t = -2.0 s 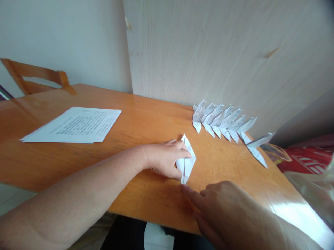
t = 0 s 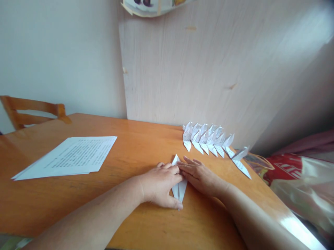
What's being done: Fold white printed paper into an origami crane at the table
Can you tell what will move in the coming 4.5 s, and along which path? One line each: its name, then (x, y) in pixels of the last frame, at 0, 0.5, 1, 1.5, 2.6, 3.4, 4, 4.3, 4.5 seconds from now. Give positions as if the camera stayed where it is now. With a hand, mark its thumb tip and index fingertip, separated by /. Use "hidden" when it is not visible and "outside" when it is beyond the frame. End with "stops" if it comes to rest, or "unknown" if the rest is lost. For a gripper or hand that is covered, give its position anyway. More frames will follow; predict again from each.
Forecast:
folded white printed paper: (179, 180) (177, 176) (179, 173) stops
left hand: (183, 212)/(184, 184) (165, 190)/(182, 187) (164, 170)/(175, 175) (173, 173)/(179, 172) (178, 180)/(179, 171) (172, 175)/(178, 168) (172, 175)/(179, 166) (171, 175)/(178, 166) (170, 172)/(177, 165)
right hand: (184, 175)/(174, 167) (191, 170)/(184, 171) (192, 172)/(185, 174) (191, 177)/(184, 182) (190, 175)/(184, 176) (191, 188)/(174, 179) (197, 198)/(184, 196) (201, 201)/(196, 207) (201, 185)/(199, 192)

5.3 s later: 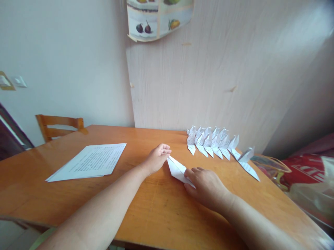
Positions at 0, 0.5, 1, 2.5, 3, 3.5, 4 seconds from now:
folded white printed paper: (179, 172) (184, 159) (181, 166) (177, 181) stops
left hand: (171, 155)/(170, 150) (171, 148)/(172, 151) (178, 161)/(178, 153) (175, 151)/(175, 155) (169, 148)/(172, 153) (176, 153)/(175, 155) (175, 151)/(174, 155)
right hand: (189, 183)/(190, 182) (195, 166)/(193, 169) (189, 167)/(189, 170) (184, 177)/(187, 177) (183, 180)/(185, 179) (182, 176)/(186, 177) (182, 176)/(186, 178)

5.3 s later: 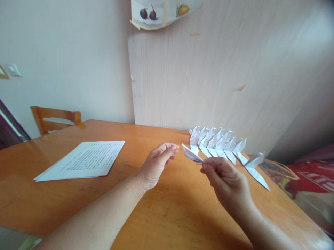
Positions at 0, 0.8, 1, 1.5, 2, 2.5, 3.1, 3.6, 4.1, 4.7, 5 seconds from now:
folded white printed paper: (194, 156) (197, 150) (196, 151) (201, 152) (191, 167) (184, 182) (184, 187) (184, 187) (184, 187) (185, 181) (185, 181)
left hand: (175, 148)/(179, 151) (185, 170)/(191, 162) (188, 171)/(193, 160) (183, 163)/(185, 152) (185, 164)/(184, 152) (180, 183)/(188, 170) (185, 181)/(186, 183) (173, 185)/(181, 180) (169, 183)/(180, 185) (177, 173)/(177, 173) (177, 171)/(181, 169)
right hand: (205, 167)/(203, 166) (206, 162)/(204, 158) (205, 162)/(205, 158) (207, 160)/(208, 157) (201, 164)/(204, 172) (195, 178)/(195, 174) (190, 175)/(187, 175) (198, 191)/(189, 186) (194, 204)/(186, 186) (191, 187)/(189, 182) (193, 177)/(193, 178)

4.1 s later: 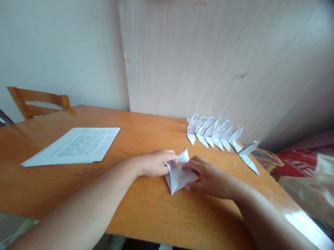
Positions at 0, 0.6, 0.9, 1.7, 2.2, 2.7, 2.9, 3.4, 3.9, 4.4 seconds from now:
folded white printed paper: (180, 172) (181, 166) (181, 166) (182, 165) (183, 164) (181, 164) (182, 164) (183, 168) stops
left hand: (165, 169)/(176, 170) (173, 159)/(173, 159) (174, 157)/(177, 156) (173, 156)/(176, 155) (176, 152)/(178, 154) (174, 158)/(177, 155) (172, 161)/(176, 156) (174, 163)/(178, 160) (174, 165)/(181, 162) (176, 163)/(179, 161)
right hand: (189, 187)/(182, 171) (187, 171)/(185, 167) (189, 163)/(189, 164) (192, 166)/(193, 166) (192, 160)/(196, 165) (192, 161)/(196, 166) stops

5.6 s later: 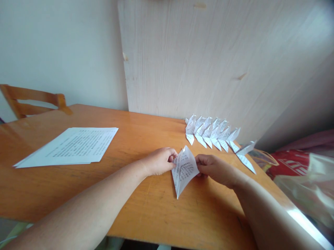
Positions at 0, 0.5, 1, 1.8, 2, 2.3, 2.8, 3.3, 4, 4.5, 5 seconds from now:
folded white printed paper: (184, 169) (183, 169) (184, 170) (181, 170) (180, 169) (180, 168) (180, 169) (180, 169) (180, 166) (177, 169) (177, 169)
left hand: (175, 167)/(177, 163) (175, 167)/(177, 163) (175, 167)/(176, 164) (173, 165)/(176, 159) (173, 164)/(173, 158) (178, 163)/(176, 163) (181, 173)/(178, 164) (182, 171)/(179, 164) (175, 162)/(177, 164) stops
right hand: (197, 170)/(194, 171) (194, 170)/(192, 171) (197, 171)/(196, 173) (189, 168)/(193, 170) (190, 167)/(193, 170) (190, 167)/(194, 171) (188, 161)/(195, 167) (189, 158)/(185, 155) (191, 160)/(188, 162) (189, 167)/(193, 178) (190, 169)/(182, 165)

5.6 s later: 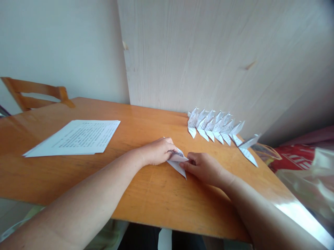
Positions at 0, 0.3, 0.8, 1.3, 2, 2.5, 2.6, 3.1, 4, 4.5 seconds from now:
left hand: (173, 153)/(182, 156) (174, 154)/(181, 156) (174, 153)/(182, 157) (175, 156)/(184, 160) (173, 158)/(181, 162) (173, 159)/(179, 162) (173, 158)/(179, 162) (181, 160)/(180, 160) (177, 157)/(180, 161) (180, 162)/(181, 163)
right hand: (183, 165)/(192, 169) (182, 169)/(191, 170) (186, 178)/(192, 174) (188, 156)/(188, 158) (188, 164)/(181, 162) (186, 171)/(180, 168) (186, 171)/(180, 168) (186, 172)/(181, 174) (189, 176)/(183, 182) (185, 174)/(183, 176)

